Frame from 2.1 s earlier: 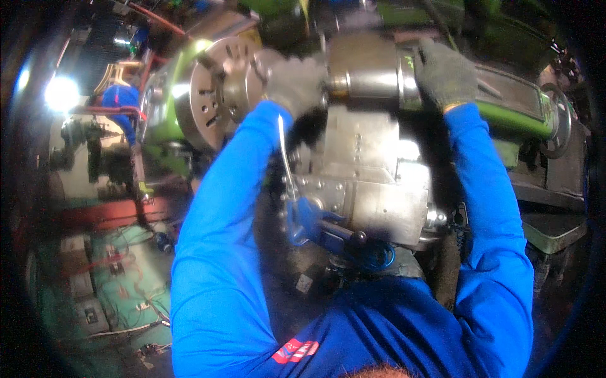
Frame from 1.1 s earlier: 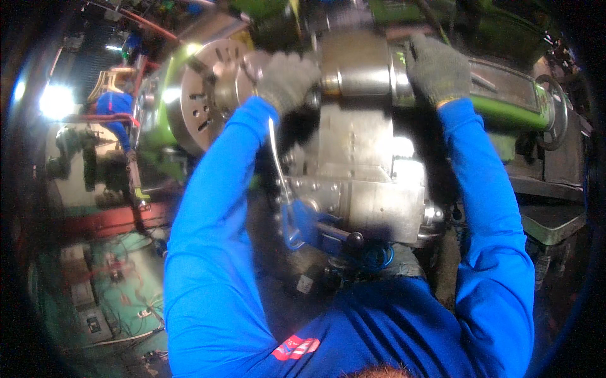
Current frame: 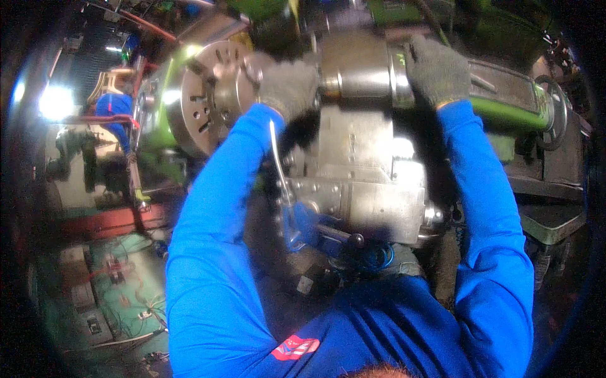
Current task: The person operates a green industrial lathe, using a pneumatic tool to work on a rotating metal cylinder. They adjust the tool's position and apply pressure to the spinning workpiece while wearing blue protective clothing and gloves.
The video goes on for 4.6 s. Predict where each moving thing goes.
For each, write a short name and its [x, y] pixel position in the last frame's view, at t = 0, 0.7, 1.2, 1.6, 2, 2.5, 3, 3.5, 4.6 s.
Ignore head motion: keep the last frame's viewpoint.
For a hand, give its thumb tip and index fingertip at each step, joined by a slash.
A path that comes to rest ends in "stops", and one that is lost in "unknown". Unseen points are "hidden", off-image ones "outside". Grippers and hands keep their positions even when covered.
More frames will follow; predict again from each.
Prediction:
left hand: [316, 80]/[303, 80] [314, 83]/[306, 82] [313, 84]/[304, 83] [315, 84]/[304, 83] [316, 85]/[305, 82] [319, 81]/[307, 77] [319, 77]/[308, 75] [318, 79]/[315, 71] [316, 79]/[310, 71]

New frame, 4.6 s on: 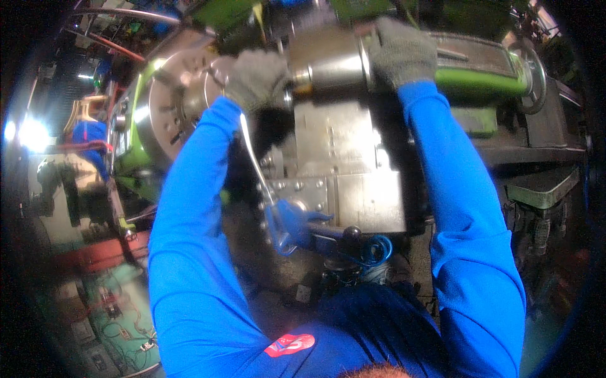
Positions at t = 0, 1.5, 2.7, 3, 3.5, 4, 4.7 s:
steel cylinder with brass-coloured tip: [328, 62] [281, 75] [291, 75] [288, 80] [281, 80] [296, 75] [282, 90]
left hand: [287, 75]/[280, 68] [277, 194]/[265, 189] [285, 194]/[270, 192] [282, 197]/[273, 193] [281, 197]/[274, 196] [284, 195]/[275, 194] [313, 200]/[294, 193]
right hand: [376, 35]/[386, 33] [285, 65]/[283, 54] [293, 73]/[296, 54] [290, 79]/[290, 58] [252, 52]/[248, 45] [306, 56]/[303, 54] [294, 85]/[288, 54]

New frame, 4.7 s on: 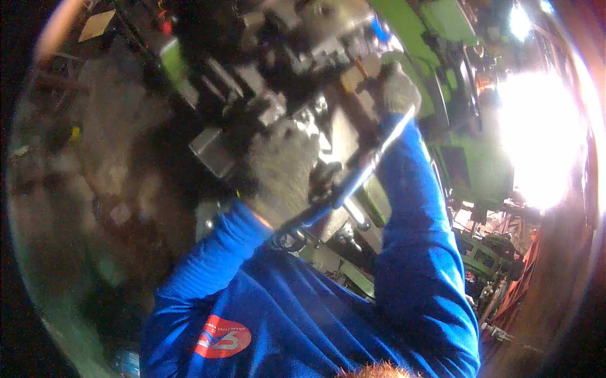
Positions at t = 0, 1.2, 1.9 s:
right hand: [364, 86]/[387, 73] [382, 81]/[380, 82] [374, 80]/[383, 70]

